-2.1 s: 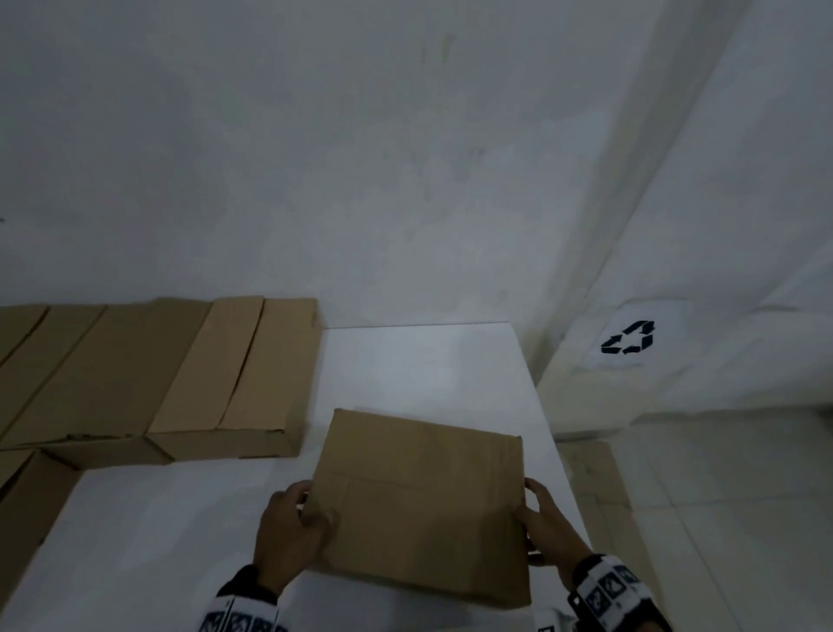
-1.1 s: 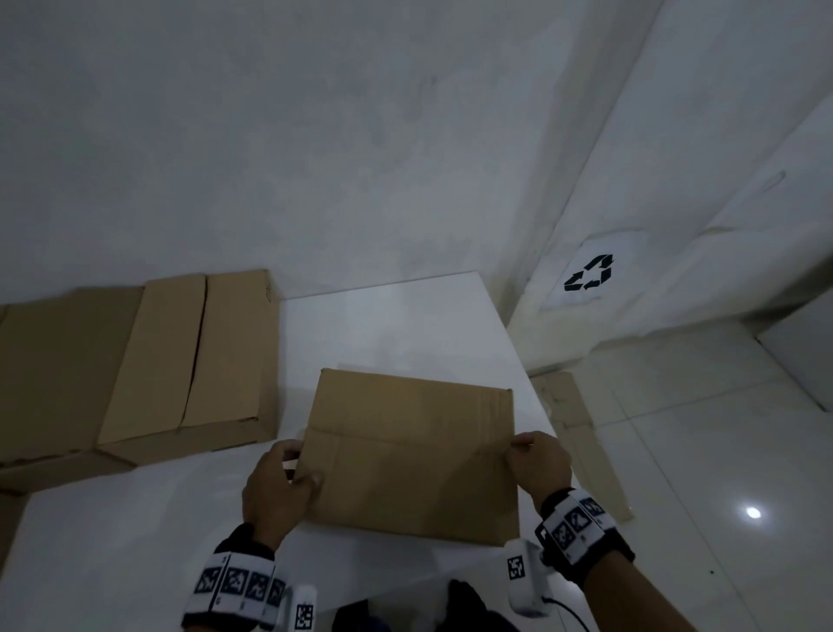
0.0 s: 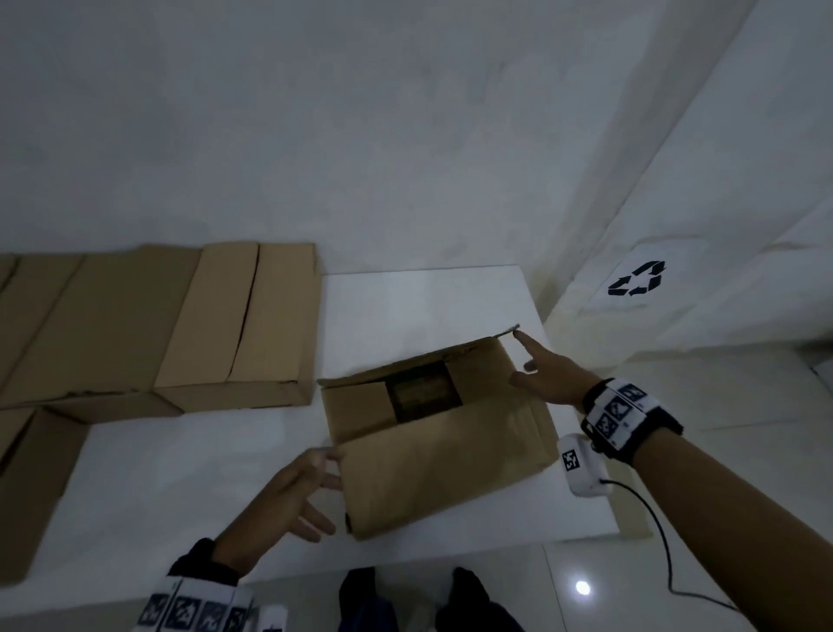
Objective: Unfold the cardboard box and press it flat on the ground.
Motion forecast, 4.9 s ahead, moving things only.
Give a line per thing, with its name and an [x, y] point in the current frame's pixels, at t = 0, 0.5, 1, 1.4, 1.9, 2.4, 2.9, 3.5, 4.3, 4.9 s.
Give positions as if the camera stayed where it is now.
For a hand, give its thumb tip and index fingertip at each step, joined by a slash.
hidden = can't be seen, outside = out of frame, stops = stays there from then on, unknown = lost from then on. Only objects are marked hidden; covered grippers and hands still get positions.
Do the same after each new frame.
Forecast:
brown cardboard box with green-striped flap edges: [440, 437] [438, 427] [422, 430] [419, 436] [430, 435] [431, 439] [436, 436] [456, 448] [481, 466] [472, 459]
left hand: [326, 455]/[346, 460] [365, 503]/[356, 532] [330, 548]/[334, 462] [333, 498]/[346, 431] [342, 509]/[346, 447] [409, 460]/[402, 448] [392, 459]/[388, 452] [314, 494]/[317, 461] [394, 488]/[355, 455] [378, 410]/[355, 405]
right hand: [506, 378]/[515, 330] [497, 353]/[512, 306] [478, 395]/[469, 335] [487, 409]/[481, 354] [492, 412]/[488, 353] [449, 454]/[454, 435] [475, 458]/[480, 445] [597, 441]/[611, 431] [583, 467]/[590, 446] [583, 478]/[587, 448]

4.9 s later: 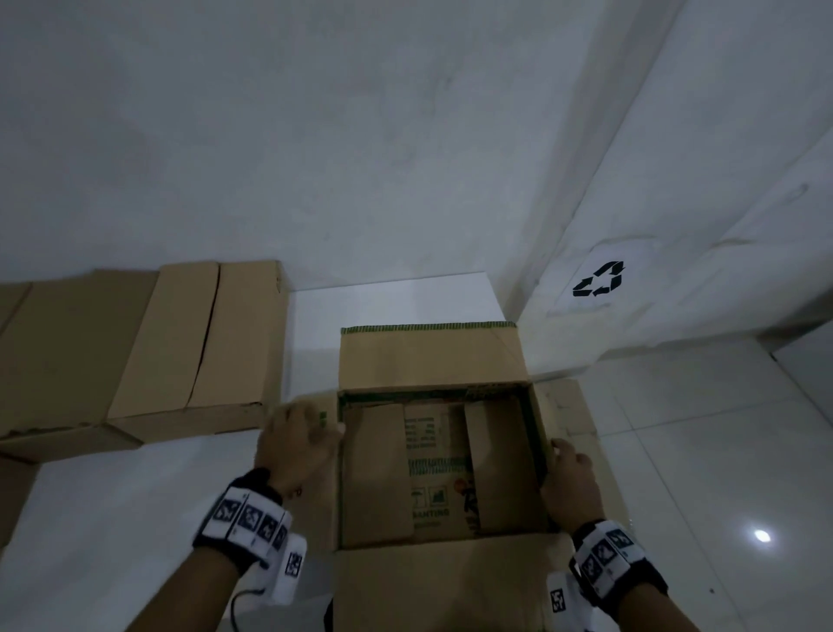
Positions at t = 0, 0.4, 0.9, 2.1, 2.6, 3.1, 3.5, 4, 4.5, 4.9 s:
brown cardboard box with green-striped flap edges: [440, 469] [443, 470] [451, 450] [444, 435] [456, 445] [425, 452] [455, 441] [437, 417] [438, 469] [436, 469]
left hand: [341, 427]/[319, 424] [367, 381]/[346, 389] [336, 352]/[340, 377] [307, 335]/[309, 370] [314, 333]/[316, 367] [290, 354]/[297, 384] [328, 341]/[334, 372] [318, 390]/[327, 406] [288, 527]/[308, 524] [324, 508]/[311, 455]
right hand: [551, 479]/[553, 448] [496, 480]/[491, 459] [415, 427]/[422, 417] [435, 422]/[433, 408] [493, 422]/[493, 390] [579, 415]/[592, 377] [590, 391]/[597, 373] [558, 360]/[549, 320] [504, 521]/[478, 496] [439, 511]/[431, 477]

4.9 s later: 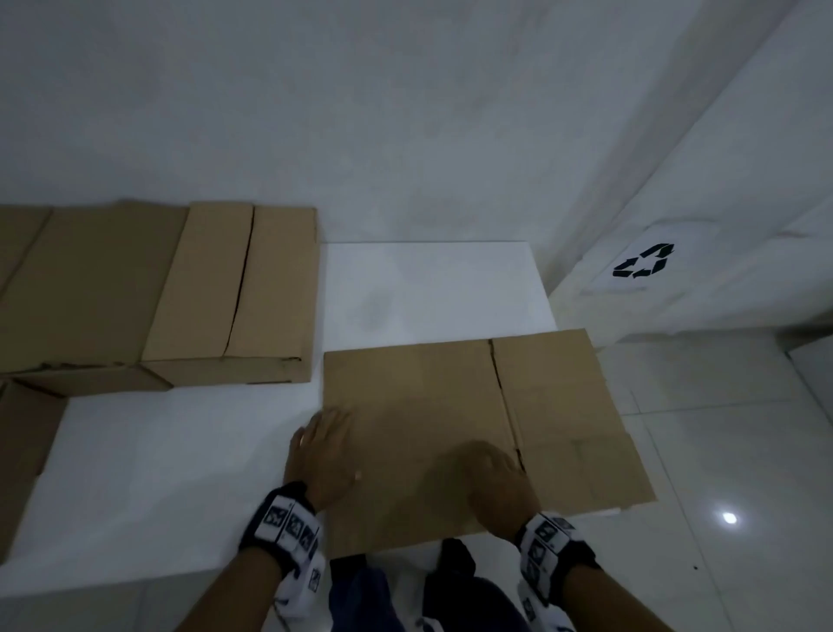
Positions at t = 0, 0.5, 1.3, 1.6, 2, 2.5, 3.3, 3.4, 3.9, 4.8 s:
brown cardboard box with green-striped flap edges: [475, 440] [469, 426] [484, 426] [493, 430] [497, 432] [498, 433] [466, 433] [466, 433] [533, 465] [831, 541]
left hand: [360, 468]/[347, 414] [358, 466]/[352, 405] [370, 466]/[355, 403] [370, 467]/[355, 404] [372, 460]/[358, 404] [379, 456]/[358, 403] [380, 381]/[367, 335] [383, 380]/[367, 335] [446, 415]/[443, 414] [703, 465]/[683, 475]
right hand: [476, 482]/[468, 447] [383, 475]/[383, 414] [469, 457]/[479, 406] [517, 448]/[539, 405] [559, 438]/[572, 395] [566, 439]/[582, 393] [461, 505]/[505, 552] [461, 508]/[488, 539] [563, 534]/[571, 534] outside

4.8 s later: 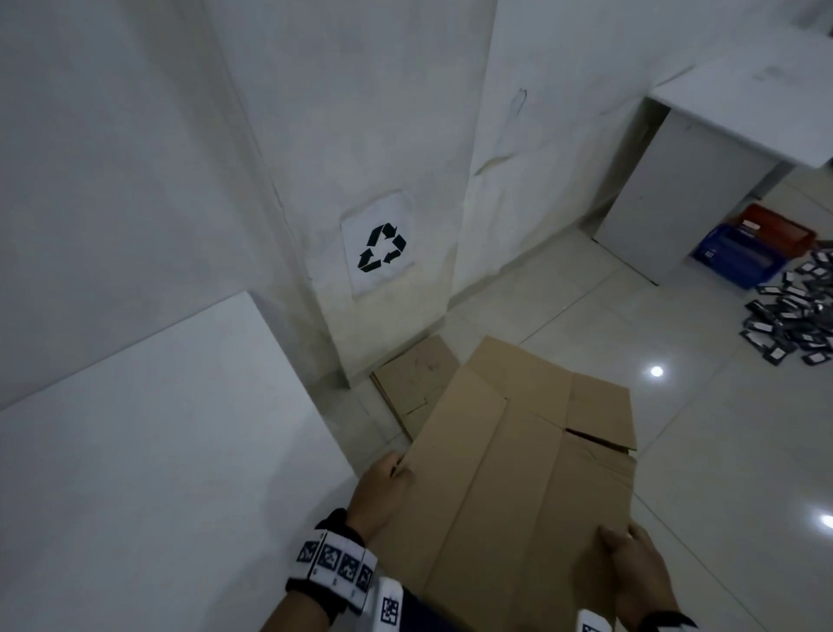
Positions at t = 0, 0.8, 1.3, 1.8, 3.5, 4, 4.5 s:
brown cardboard box with green-striped flap edges: [508, 495] [500, 426] [462, 417] [439, 405] [443, 414] stops
left hand: [411, 467]/[414, 478] [447, 439]/[444, 439] [446, 465]/[447, 467] [430, 458]/[424, 454] unknown
right hand: [600, 525]/[607, 518] [560, 407]/[552, 410] [508, 402]/[497, 400] [490, 405]/[485, 399] unknown

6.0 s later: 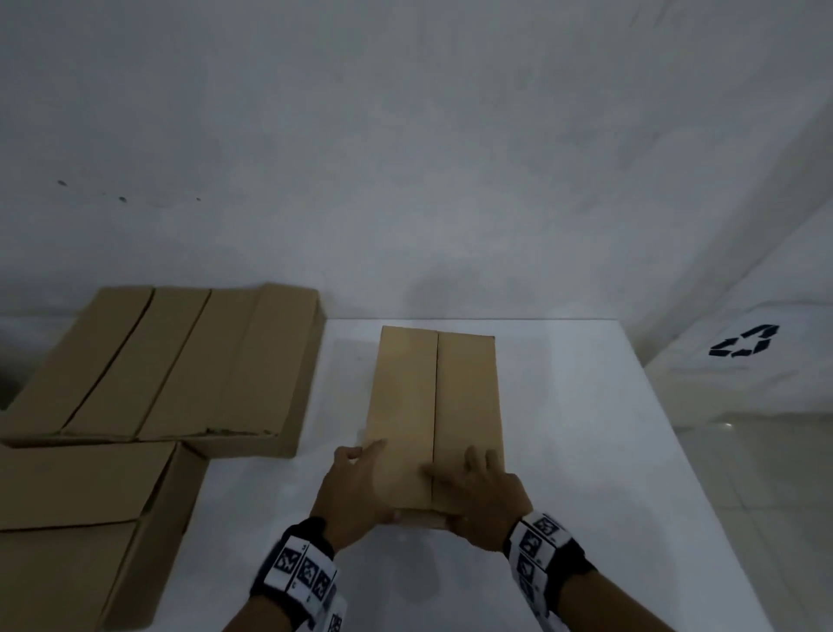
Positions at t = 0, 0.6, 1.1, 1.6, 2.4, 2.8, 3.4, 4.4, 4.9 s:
light brown cardboard box with centre seam: [433, 420] [435, 423] [441, 418] [447, 423] [451, 439] [451, 437] [463, 464] [467, 466] [471, 473]
left hand: [403, 514]/[381, 438] [430, 523]/[387, 452] [396, 474]/[379, 443] [341, 472]/[327, 454] [378, 503]/[380, 492] [396, 468]/[405, 463] [484, 560]/[476, 541] [404, 476]/[414, 474] [350, 479]/[341, 451]
right hand: [443, 519]/[430, 463] [441, 522]/[443, 475] [478, 487]/[473, 453] [576, 495]/[584, 469] [528, 467]/[547, 466] [547, 458]/[552, 451] [560, 512]/[565, 455] [517, 508]/[512, 486] [617, 513]/[626, 481]

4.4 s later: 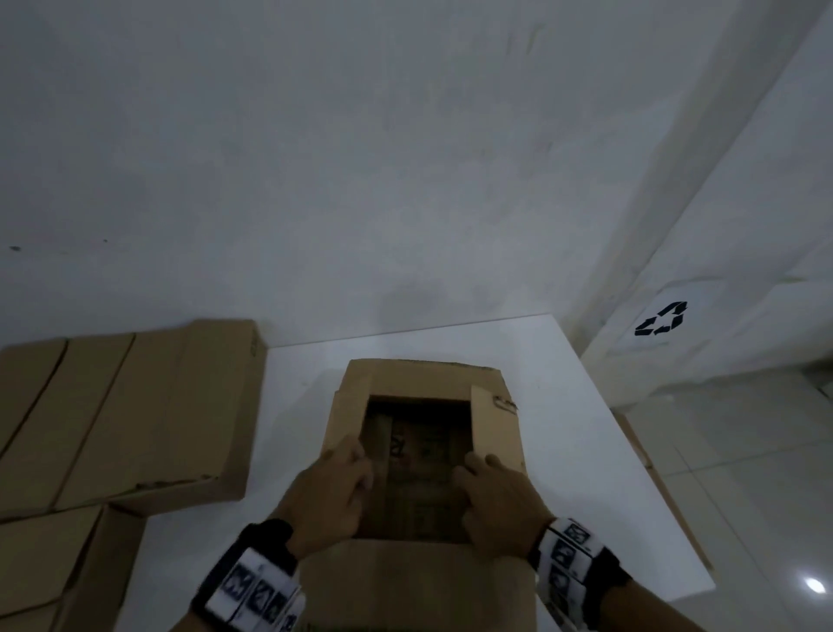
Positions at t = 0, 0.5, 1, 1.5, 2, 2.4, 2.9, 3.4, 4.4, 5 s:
light brown cardboard box with centre seam: [419, 476] [426, 482] [426, 486] [435, 494] [451, 500] [458, 489] [472, 484] [470, 496] [468, 485] [435, 469]
left hand: [352, 497]/[361, 493] [300, 510]/[289, 482] [325, 518]/[326, 511] [342, 434]/[308, 415] [354, 404]/[356, 424] [330, 390]/[331, 420] [321, 380]/[332, 398] [352, 383]/[353, 406] [347, 384]/[359, 396] [317, 448]/[321, 439]
right hand: [466, 509]/[461, 488] [561, 496]/[566, 464] [530, 502]/[521, 483] [546, 517]/[541, 493] [478, 484]/[473, 468] [394, 457]/[387, 458] [383, 447]/[385, 435] [487, 453]/[485, 417] [596, 419]/[607, 404] [551, 437]/[533, 426]

